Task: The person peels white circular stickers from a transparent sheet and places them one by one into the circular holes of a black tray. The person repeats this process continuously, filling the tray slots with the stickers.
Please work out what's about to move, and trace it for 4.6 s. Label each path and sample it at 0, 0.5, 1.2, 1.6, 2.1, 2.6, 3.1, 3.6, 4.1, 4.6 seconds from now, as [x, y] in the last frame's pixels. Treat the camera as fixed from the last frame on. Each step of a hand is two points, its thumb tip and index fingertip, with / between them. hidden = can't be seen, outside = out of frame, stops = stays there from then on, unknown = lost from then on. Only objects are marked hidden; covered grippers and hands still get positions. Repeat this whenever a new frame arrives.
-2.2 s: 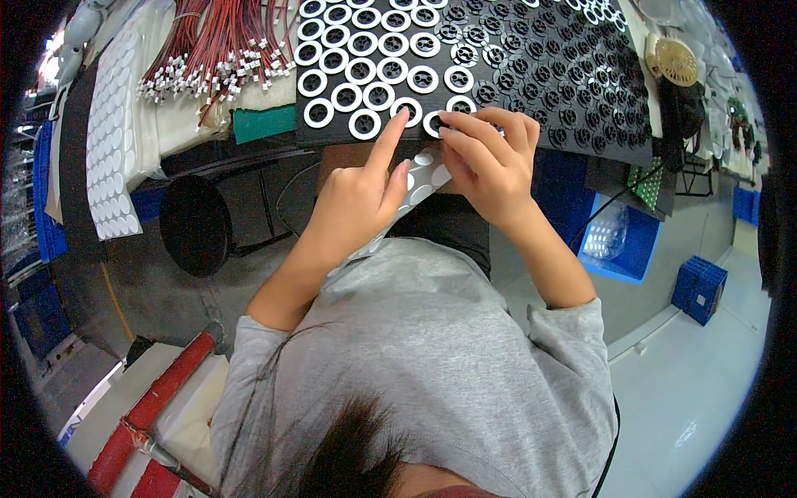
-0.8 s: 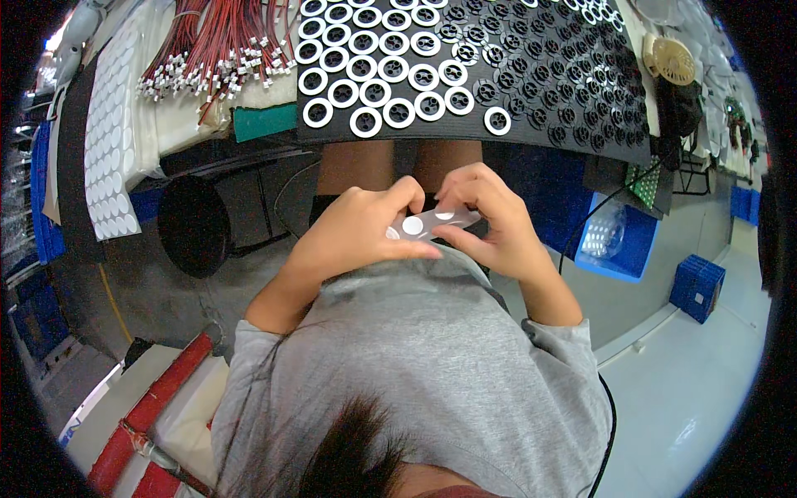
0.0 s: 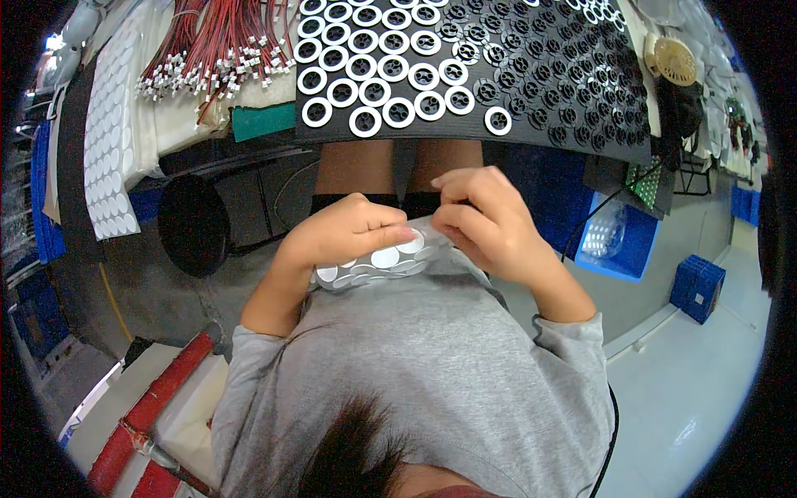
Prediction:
transparent sheet of white stickers: [380, 258] [376, 245] [378, 244] [378, 241] [391, 235] [391, 237] [379, 243] [379, 228] stops
white ring sticker: [426, 227] [523, 112] [518, 106] stops
white ring sticker: hidden hidden hidden hidden hidden [402, 231] [437, 183] [478, 125] [489, 90] [484, 91]
left hand: [412, 234]/[384, 242] [391, 225]/[367, 237] [395, 226]/[373, 236] [399, 243]/[384, 229] [392, 257]/[377, 214] [399, 249]/[388, 229] [383, 251]/[371, 241] [360, 240]/[349, 239] [371, 238]/[359, 236] [382, 259]/[379, 227]
right hand: [446, 229]/[446, 214] [535, 108]/[538, 101] [526, 100]/[531, 94] [488, 164]/[498, 140] [430, 235]/[421, 208] [419, 236]/[422, 223] [424, 212]/[424, 193] [495, 126]/[500, 120] [503, 85]/[511, 85] [450, 171]/[452, 137]

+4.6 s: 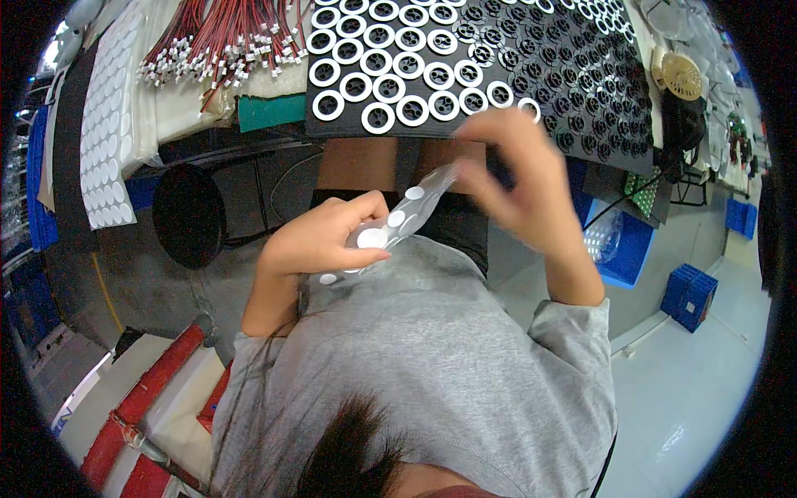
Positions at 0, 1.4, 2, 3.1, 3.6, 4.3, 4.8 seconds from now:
white ring sticker: hidden hidden hidden [393, 226] [392, 218] [471, 31] [472, 30]
left hand: [386, 258]/[383, 225] [365, 218]/[365, 233] [377, 227]/[372, 237] [364, 200]/[373, 235] [384, 235]/[366, 243] [352, 232]/[359, 245] [358, 232]/[354, 249]
right hand: [461, 172]/[465, 138] [507, 69]/[509, 65] [503, 53]/[513, 55] [412, 218]/[414, 206] [413, 216]/[414, 199] [484, 24]/[488, 22] [486, 24]/[494, 25]

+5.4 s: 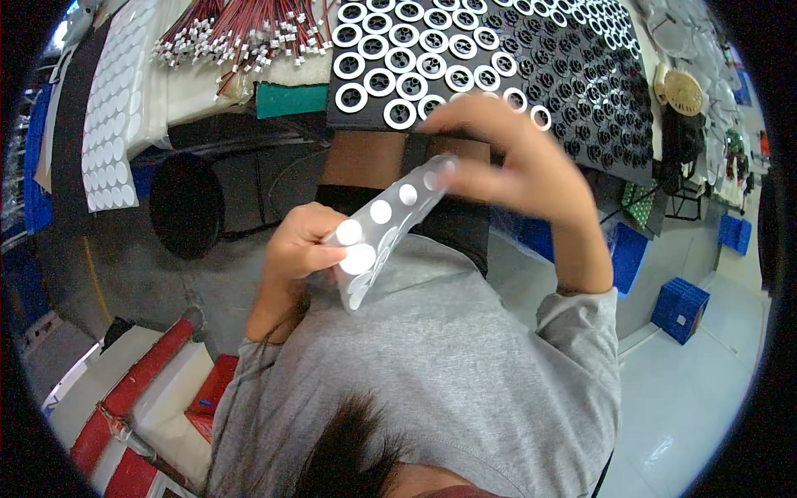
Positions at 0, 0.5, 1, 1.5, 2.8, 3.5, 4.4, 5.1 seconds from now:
transparent sheet of white stickers: [386, 228] [384, 228] [404, 256] [390, 262] [399, 230] [398, 237] [406, 259] [426, 234]
white ring sticker: hidden hidden hidden [419, 238] [559, 131] stops
white ring sticker: hidden hidden hidden hidden hidden hidden [437, 234] [576, 151]
left hand: [344, 251]/[349, 253] [297, 202]/[279, 189] [415, 246]/[403, 230] [411, 251]/[400, 235] [395, 199]/[383, 203] [410, 219]/[397, 220] [412, 234]/[400, 231] [401, 221]/[390, 222]
right hand: [445, 178]/[434, 129] [427, 226]/[426, 206] [425, 234]/[428, 212] [430, 236]/[430, 224] [570, 128]/[575, 130] [561, 140]/[569, 136] [443, 239]/[449, 227] [586, 157]/[587, 158]

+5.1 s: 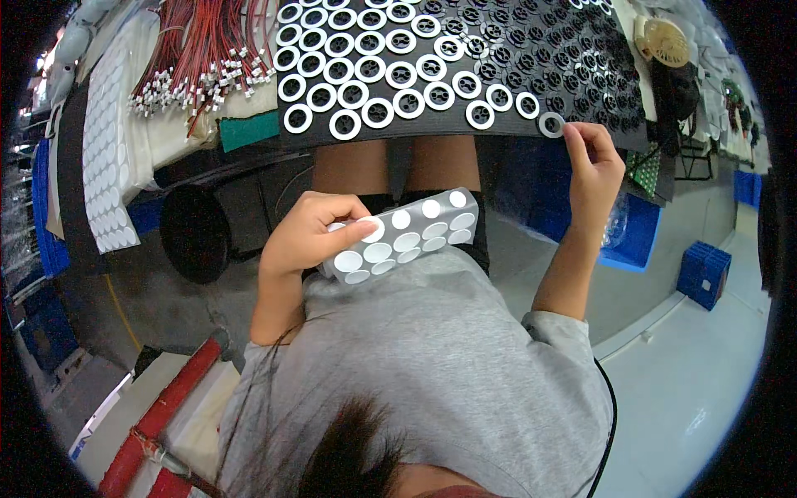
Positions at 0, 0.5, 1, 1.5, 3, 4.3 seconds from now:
transparent sheet of white stickers: [401, 237] [399, 233] [393, 257] [391, 232] [396, 227] [406, 241]
left hand: [373, 227]/[365, 228] [376, 228]/[368, 229] [400, 230]/[389, 235] [358, 203]/[359, 224] [374, 204]/[370, 224] [421, 233]/[412, 227]
right hand: [566, 129]/[568, 130] [562, 123]/[571, 130] [397, 247]/[395, 220] [462, 206]/[470, 184] [603, 132]/[602, 133] [427, 224]/[424, 202]

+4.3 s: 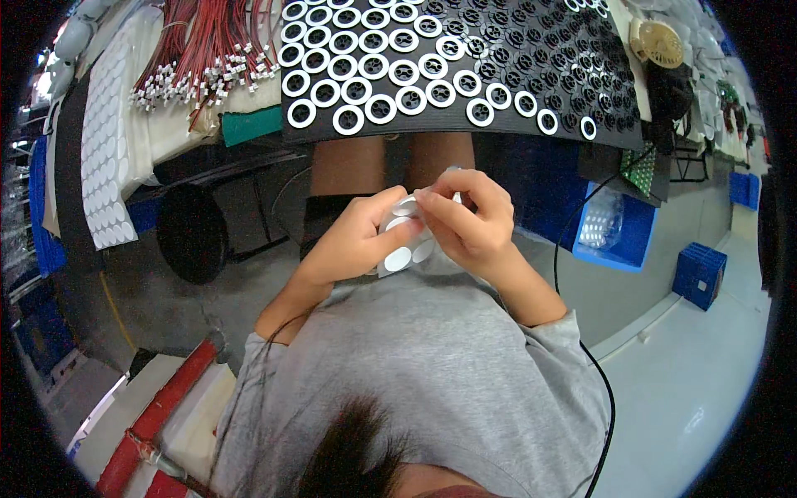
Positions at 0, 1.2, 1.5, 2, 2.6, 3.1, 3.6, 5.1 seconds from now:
transparent sheet of white stickers: [406, 237] [411, 218] [413, 216] [416, 222] [393, 232] [396, 250] [388, 249] [382, 242]
white ring sticker: [407, 203] [572, 123] stops
white ring sticker: hidden hidden hidden hidden hidden hidden [404, 221] [554, 100]
left hand: [421, 228]/[412, 223] [392, 218]/[379, 224] [394, 218]/[379, 223] [393, 217]/[380, 222] [334, 202]/[341, 221] [405, 240]/[395, 233] [390, 229]/[382, 230] [393, 227]/[379, 227]
right hand: [427, 219]/[425, 197] [585, 124]/[588, 121] [582, 119]/[587, 119] [557, 141]/[574, 129] [443, 242]/[440, 208] [416, 228]/[417, 231] [428, 231]/[419, 215] [443, 209]/[446, 167]

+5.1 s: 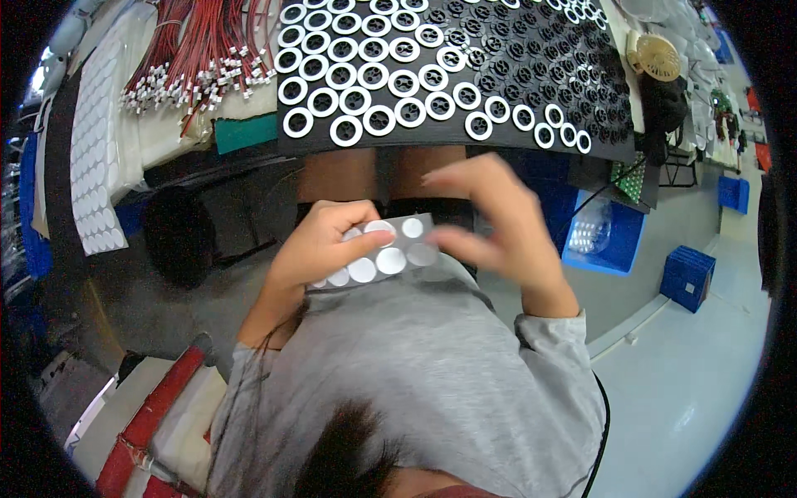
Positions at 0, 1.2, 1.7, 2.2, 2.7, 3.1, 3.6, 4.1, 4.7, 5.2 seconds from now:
transparent sheet of white stickers: [376, 253] [380, 266] [389, 248] [388, 240] [391, 240] [385, 257] [383, 257] [379, 253] [378, 262] [372, 260]
white ring sticker: hidden [388, 246] [429, 219] [539, 103] [535, 99] stops
left hand: [388, 238]/[373, 238] [383, 246]/[373, 244] [376, 229]/[368, 231] [365, 225]/[360, 228] [370, 225]/[363, 228] [392, 236]/[382, 234] [394, 243]/[386, 238] [370, 233]/[367, 238] [384, 236]/[377, 241] [374, 231]/[370, 238]
right hand: [440, 222]/[444, 180] [412, 242]/[416, 230] [449, 219]/[454, 208] [553, 101]/[555, 100] [549, 97]/[556, 99] [424, 247]/[412, 200] [415, 241]/[422, 228] [421, 235]/[426, 214] [410, 238]/[415, 228] [403, 242]/[397, 220]

